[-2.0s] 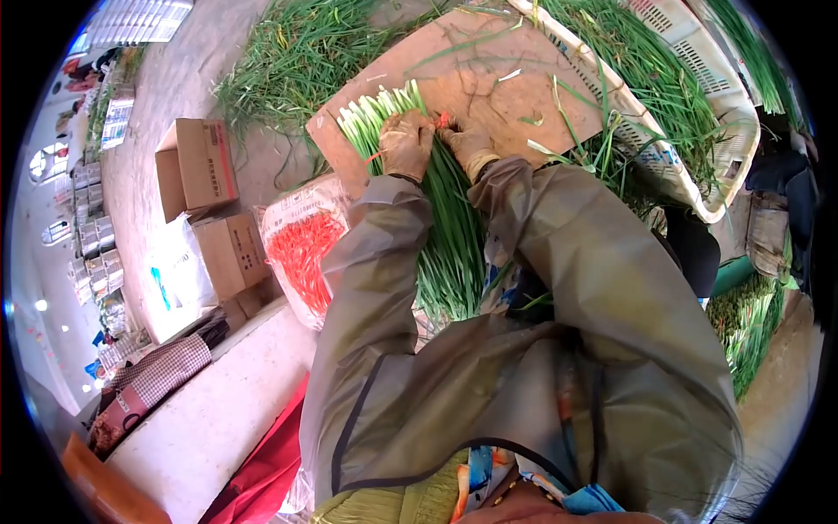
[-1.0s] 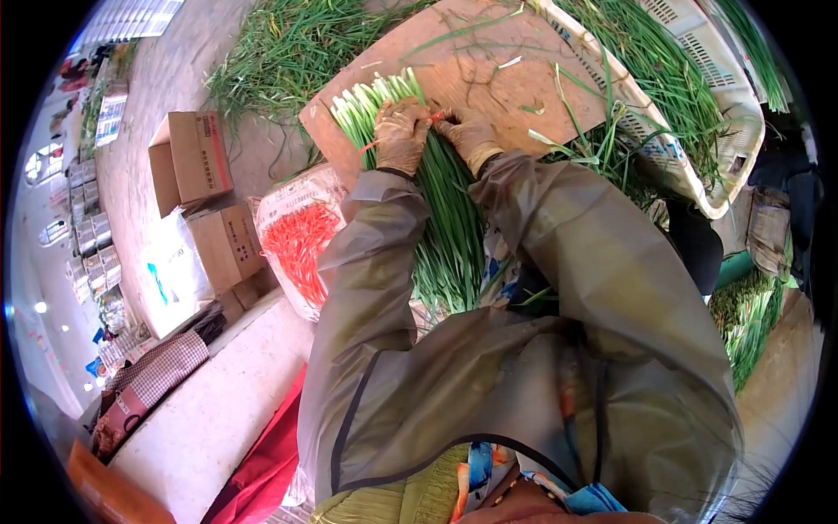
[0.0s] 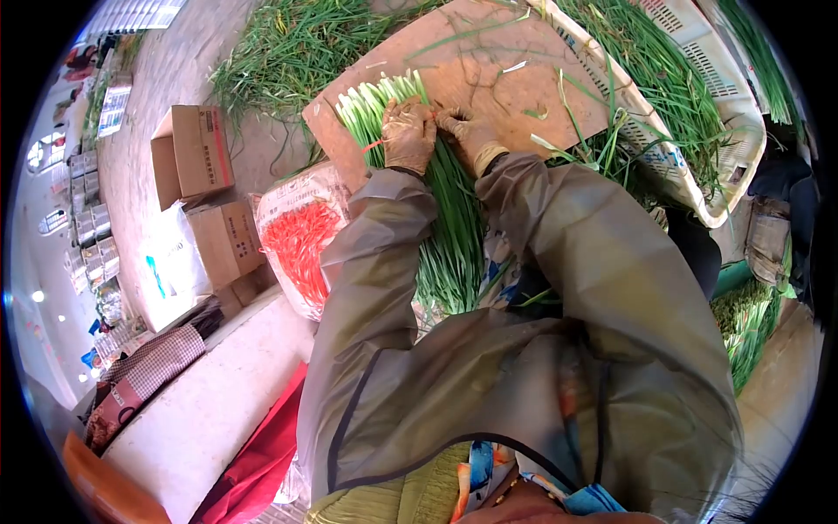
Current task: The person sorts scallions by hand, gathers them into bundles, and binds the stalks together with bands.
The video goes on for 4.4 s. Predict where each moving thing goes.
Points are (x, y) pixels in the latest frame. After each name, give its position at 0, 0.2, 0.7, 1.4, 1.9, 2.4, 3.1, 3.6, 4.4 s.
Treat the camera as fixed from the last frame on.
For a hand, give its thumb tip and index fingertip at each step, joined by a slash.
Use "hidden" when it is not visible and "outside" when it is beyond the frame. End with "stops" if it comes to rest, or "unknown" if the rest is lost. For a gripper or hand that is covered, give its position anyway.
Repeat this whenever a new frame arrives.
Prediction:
tied scallion bundle: (435, 183) (436, 179) (435, 173) (434, 178) (303, 179) (491, 109) (386, 93) (451, 175) (438, 185)
red plastic tie band: (432, 115) (431, 114) (408, 130) (425, 129) (255, 159) (396, 181) (364, 33) (480, 132) hidden
left hand: (433, 117)/(428, 112) (434, 118)/(428, 110) (443, 145)/(365, 124) (416, 155)/(409, 136) (262, 201)/(271, 137) (416, 161)/(453, 99) (408, 156)/(368, 117) (391, 236)/(362, 202) (478, 156)/(448, 131)
right hand: (438, 119)/(436, 118) (435, 117)/(438, 116) (423, 91)/(424, 100) (440, 173)/(450, 139) (418, 221)/(382, 87) (453, 100)/(427, 37) (417, 211)/(423, 181) (573, 143)/(570, 134) (469, 151)/(462, 178)

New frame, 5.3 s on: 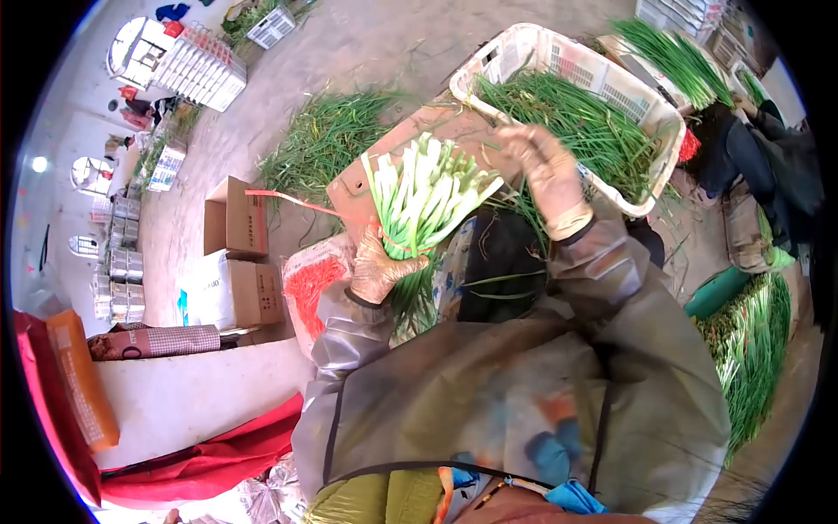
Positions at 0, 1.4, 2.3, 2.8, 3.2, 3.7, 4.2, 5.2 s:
tied scallion bundle: (412, 236) hidden (471, 308) (462, 322) (494, 300) (521, 219) (592, 200) (704, 279)
red plastic tie band: (403, 248) hidden (473, 310) (458, 335) (423, 304) (534, 298) (581, 302) (676, 312)
right hand: (506, 152)/(499, 135) (523, 294)/(511, 284) (527, 273)/(534, 256) (611, 215)/(611, 208) (531, 316)/(511, 318) (564, 276)/(527, 220) (618, 215)/(623, 185) (709, 303)/(678, 271)

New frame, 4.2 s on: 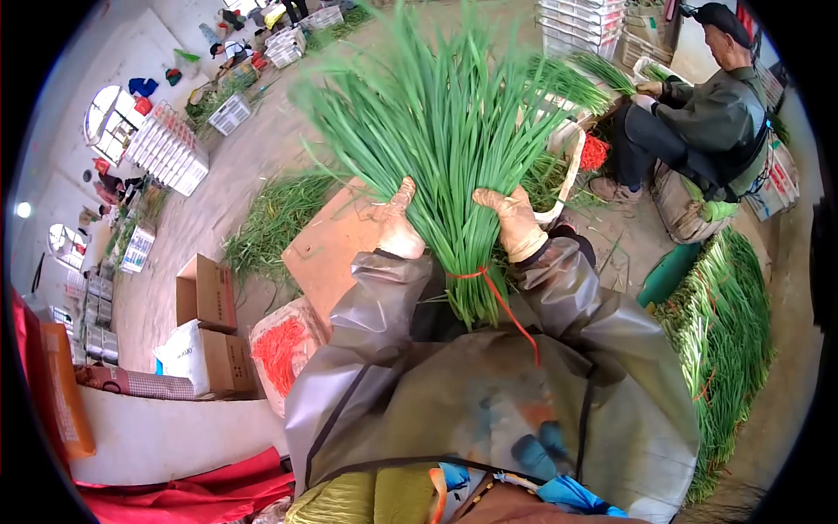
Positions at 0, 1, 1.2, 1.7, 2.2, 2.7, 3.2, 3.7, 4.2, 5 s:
tied scallion bundle: (452, 190) (595, 228) (628, 247) (724, 446) (568, 516) (643, 463) hidden hidden hidden hidden
red plastic tie band: (471, 274) (585, 269) (607, 284) (715, 445) hidden hidden hidden hidden hidden hidden
loose bunch of scallions: hidden hidden hidden hidden hidden hidden hidden (517, 156) (509, 157) (502, 81)
left hand: (411, 180)/(425, 169) (472, 211)/(476, 202) (496, 214)/(504, 208) (494, 212)/(503, 213) (497, 212)/(505, 216) (483, 228)/(484, 223) (481, 222)/(480, 208) (473, 234)/(473, 223) (477, 242)/(477, 235) (470, 236)/(470, 226)
right hand: (477, 195)/(479, 174) (614, 249)/(574, 235) (632, 268)/(603, 261) (724, 453)/(718, 445) (578, 485)/(571, 490) (670, 442)/(663, 448) (557, 161)/(560, 159) (542, 163)/(547, 157) (536, 172)/(546, 164) (533, 115)/(529, 110)

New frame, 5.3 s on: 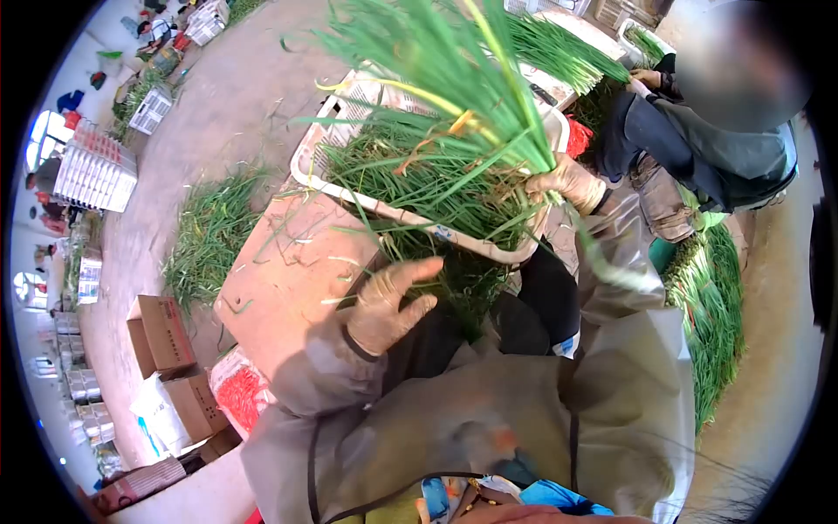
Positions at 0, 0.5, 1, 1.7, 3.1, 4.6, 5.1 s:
loose bunch of scallions: (471, 98) (420, 373) (340, 382) (344, 407) (292, 424) (339, 415) (337, 414)
left hand: (437, 303)/(436, 267) (404, 400)/(427, 335) (325, 418)/(369, 381) (309, 463)/(342, 415) (306, 480)/(327, 430) (338, 463)/(365, 416) (338, 458)/(369, 418)
right hand: (531, 186)/(523, 179) (498, 348)/(473, 324) (400, 314)/(398, 272) (501, 307)/(484, 298) (395, 437)/(376, 430) (360, 421)/(358, 411) (364, 423)/(364, 407)

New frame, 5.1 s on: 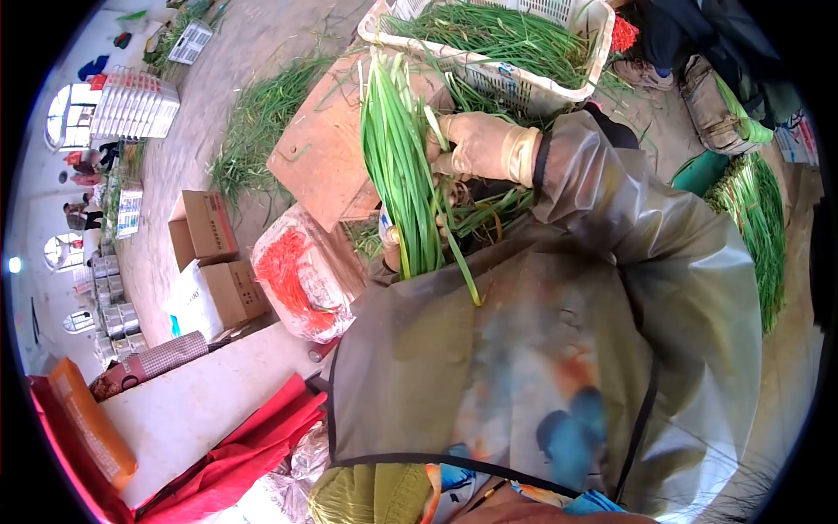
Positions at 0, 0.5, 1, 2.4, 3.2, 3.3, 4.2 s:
loose bunch of scallions: (403, 177) (398, 173) (403, 175) (358, 176) (386, 185) (397, 181) (406, 190)
left hand: (397, 230)/(437, 197) (393, 235)/(425, 184) (400, 240)/(429, 190) (353, 249)/(391, 192) (383, 245)/(419, 194) (402, 246)/(431, 204) unknown
right hand: (437, 166)/(439, 150) (478, 81)/(474, 87) (455, 156)/(471, 158) (491, 6)/(487, 5) (391, 140)/(395, 100) (399, 136)/(402, 109) (446, 157)/(456, 147)

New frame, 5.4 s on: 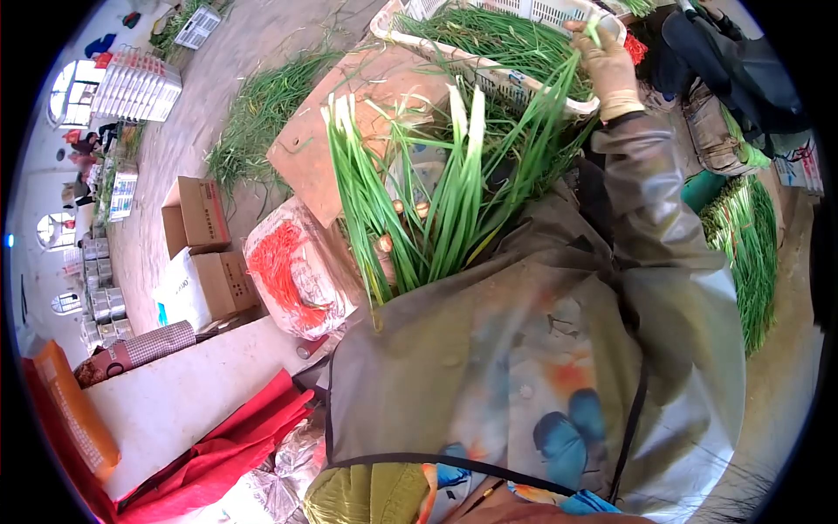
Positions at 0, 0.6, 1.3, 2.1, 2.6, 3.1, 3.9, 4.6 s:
loose bunch of scallions: (393, 216) (409, 204) (416, 205) (419, 204) (408, 205) (411, 192) (404, 202) (388, 178)
small handful of sorted scallions: (550, 111) (507, 174) (521, 172) (563, 149) (506, 181) (510, 177) (506, 182) (473, 179)
left hand: (407, 238)/(430, 199) (413, 240)/(433, 201) (422, 237)/(439, 201) (418, 238)/(434, 202) (412, 237)/(433, 203) (411, 242)/(429, 209) (417, 237)/(427, 204) (417, 205)/(421, 173)
right hand: (571, 35)/(572, 30) (458, 132)/(457, 138) (498, 157)/(483, 127) (576, 90)/(582, 82) (463, 142)/(455, 146) (481, 145)/(475, 151) (468, 121)/(464, 126) (442, 133)/(430, 119)

